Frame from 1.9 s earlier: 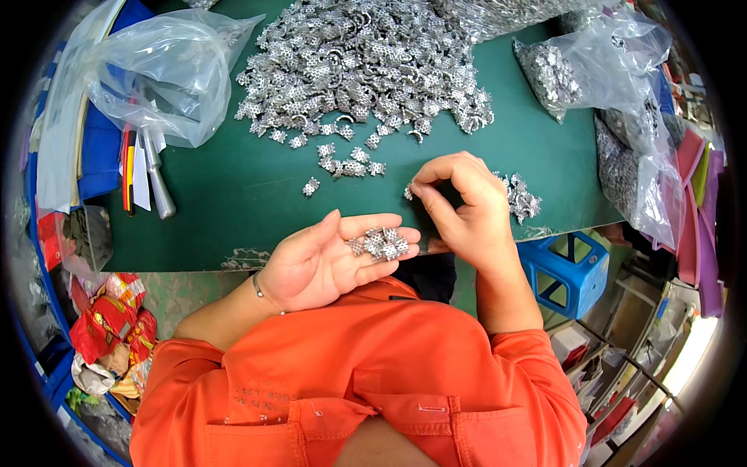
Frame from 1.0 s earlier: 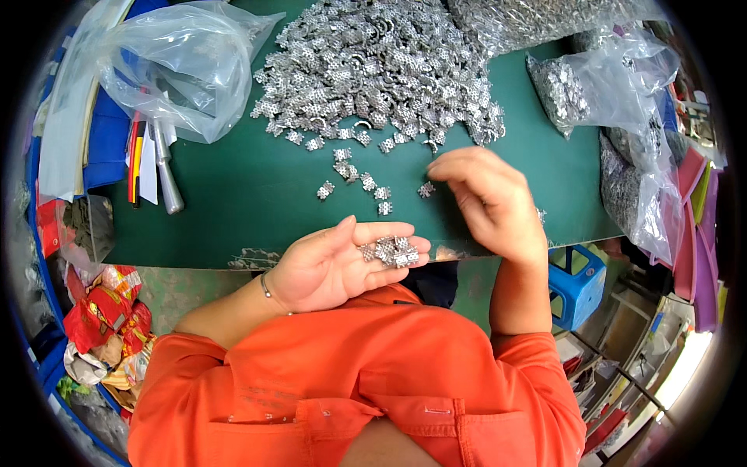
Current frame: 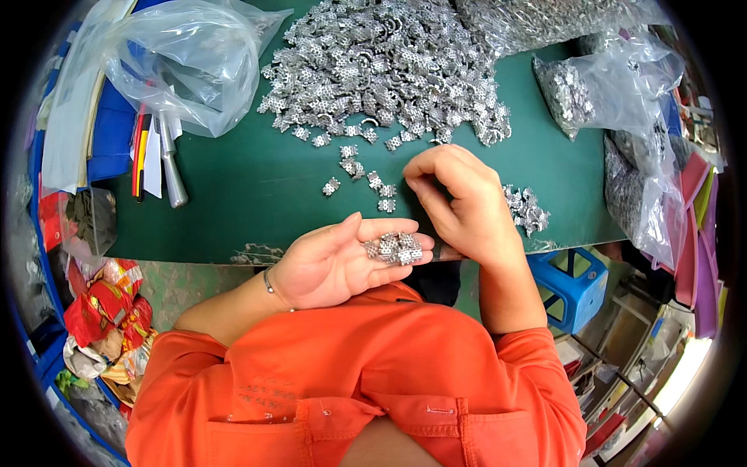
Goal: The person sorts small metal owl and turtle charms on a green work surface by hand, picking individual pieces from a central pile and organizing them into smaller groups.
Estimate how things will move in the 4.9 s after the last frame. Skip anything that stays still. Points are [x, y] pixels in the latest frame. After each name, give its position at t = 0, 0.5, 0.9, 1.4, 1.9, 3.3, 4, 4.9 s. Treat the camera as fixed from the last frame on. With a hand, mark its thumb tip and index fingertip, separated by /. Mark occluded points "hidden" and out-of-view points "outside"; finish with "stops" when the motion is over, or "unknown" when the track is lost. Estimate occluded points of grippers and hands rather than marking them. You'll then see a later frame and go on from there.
handful of silver charms: [394, 249] [395, 251] [397, 285] [417, 283] [420, 263] [416, 280] stops
silver charm: [375, 180] [375, 180] [375, 180] [375, 180] [375, 180] [407, 198] hidden hidden
left hand: [358, 204]/[417, 224] [359, 205]/[416, 227] [390, 262]/[416, 269] [417, 252]/[442, 271] [416, 235]/[443, 251] [410, 253]/[440, 267] stops
right hand: [410, 184]/[417, 174] [428, 171]/[430, 163] [405, 189]/[412, 178] [399, 182]/[404, 169] outside [414, 200]/[409, 187] [520, 189]/[524, 184] [453, 154]/[451, 142]

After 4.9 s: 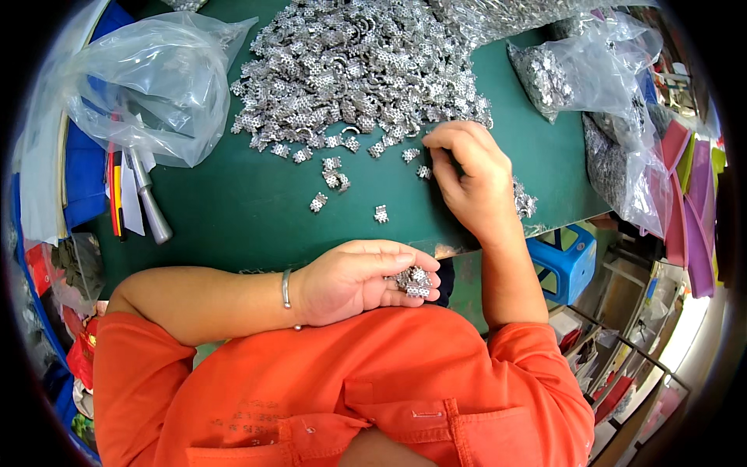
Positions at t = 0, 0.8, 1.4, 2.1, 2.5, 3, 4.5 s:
handful of silver charms: [412, 281] [410, 279] [404, 260] stops
silver charm: [410, 154] [410, 154] [410, 154] [417, 167] [421, 175] [456, 186] hidden
left hand: [403, 253]/[434, 266] [398, 249]/[429, 261] [389, 227]/[428, 237] stops
right hand: [435, 150]/[433, 140] [459, 159]/[453, 153] [429, 192]/[434, 188] [426, 179]/[423, 177] [440, 168]/[446, 163] [467, 179]/[473, 181] [447, 149]/[452, 149]

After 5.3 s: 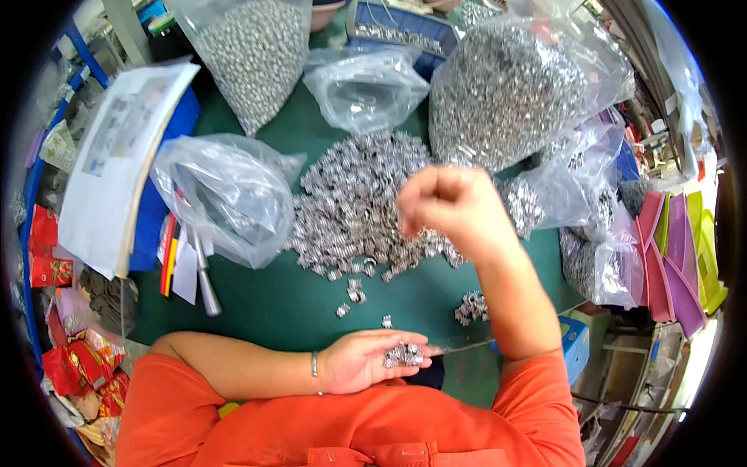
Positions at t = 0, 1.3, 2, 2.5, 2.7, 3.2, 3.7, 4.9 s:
silver charm: hidden hidden [421, 294] [478, 300] hidden hidden hidden hidden
left hand: [398, 333]/[423, 342] [398, 350]/[426, 352] [396, 347]/[421, 350] [393, 343]/[419, 348] [393, 343]/[422, 349] [396, 345]/[423, 350] [399, 345]/[425, 350] [393, 340]/[422, 348]
right hand: [407, 206]/[400, 198] [424, 299]/[421, 292] [431, 291]/[432, 286] [489, 294]/[488, 289] [469, 280]/[468, 275] [423, 273]/[426, 268] [403, 287]/[405, 287] [431, 287]/[432, 283]

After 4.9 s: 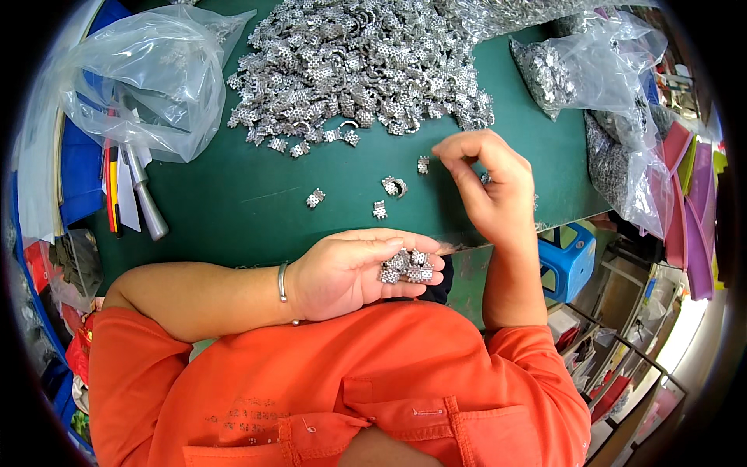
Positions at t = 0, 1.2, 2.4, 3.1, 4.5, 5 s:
silver charm: hidden hidden [429, 195] [435, 185] [435, 185] [513, 179]
left hand: [395, 235]/[432, 245] [389, 209]/[434, 240] [381, 201]/[432, 237] [377, 200]/[431, 237] [374, 195]/[433, 234] [373, 195]/[431, 235]
right hand: [443, 164]/[445, 158] [440, 177]/[446, 173] [438, 189]/[435, 184] [449, 183]/[452, 176] [481, 179]/[481, 174] [518, 176]/[525, 172]

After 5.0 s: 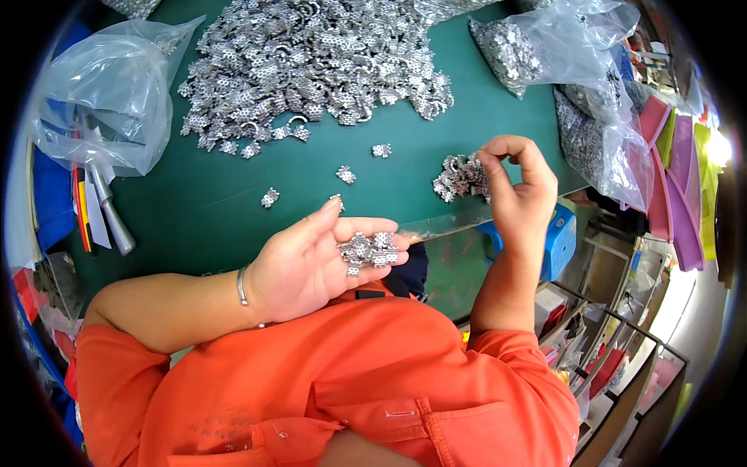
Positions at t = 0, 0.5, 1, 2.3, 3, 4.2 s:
handful of silver charms: [368, 251] [370, 254] [368, 251] [374, 264] [374, 262] [378, 277]
silver charm: [345, 174] [345, 174] [345, 174] [345, 174] [370, 176] hidden
left hand: [330, 189]/[396, 226] [336, 193]/[399, 230] [334, 190]/[395, 227] [360, 216]/[407, 244] [361, 219]/[405, 240] [374, 250]/[406, 259]
right hand: [484, 158]/[492, 153] [412, 149]/[412, 145] [390, 149]/[390, 142] [391, 147]/[386, 141] [387, 168]/[395, 166] [355, 186]/[347, 179]

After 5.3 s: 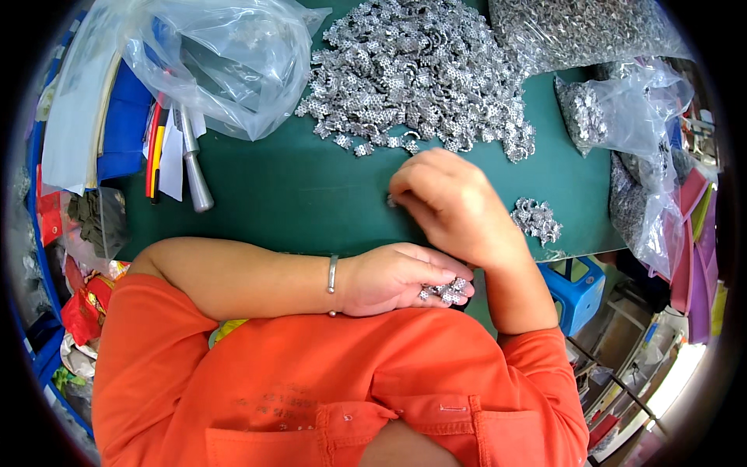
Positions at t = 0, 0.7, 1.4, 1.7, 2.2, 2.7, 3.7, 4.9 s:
handful of silver charms: [446, 291] [439, 287] [447, 285] [444, 286] [442, 286] [441, 286] [439, 286] [439, 265]
silver charm: hidden hidden hidden [442, 204] [442, 204] [442, 204] [442, 204] [472, 193]
left hand: [447, 270]/[470, 275] [440, 268]/[463, 275] [447, 264]/[470, 269] [446, 264]/[469, 272] [443, 264]/[466, 274] [444, 264]/[466, 273] [438, 264]/[462, 273] [429, 213]/[466, 247]
right hand: [406, 197]/[404, 191] [539, 195]/[541, 189] [414, 194]/[381, 169] [473, 195]/[454, 169] [460, 203]/[462, 189] [457, 198]/[457, 185] [493, 192]/[497, 189] [474, 189]/[482, 186]

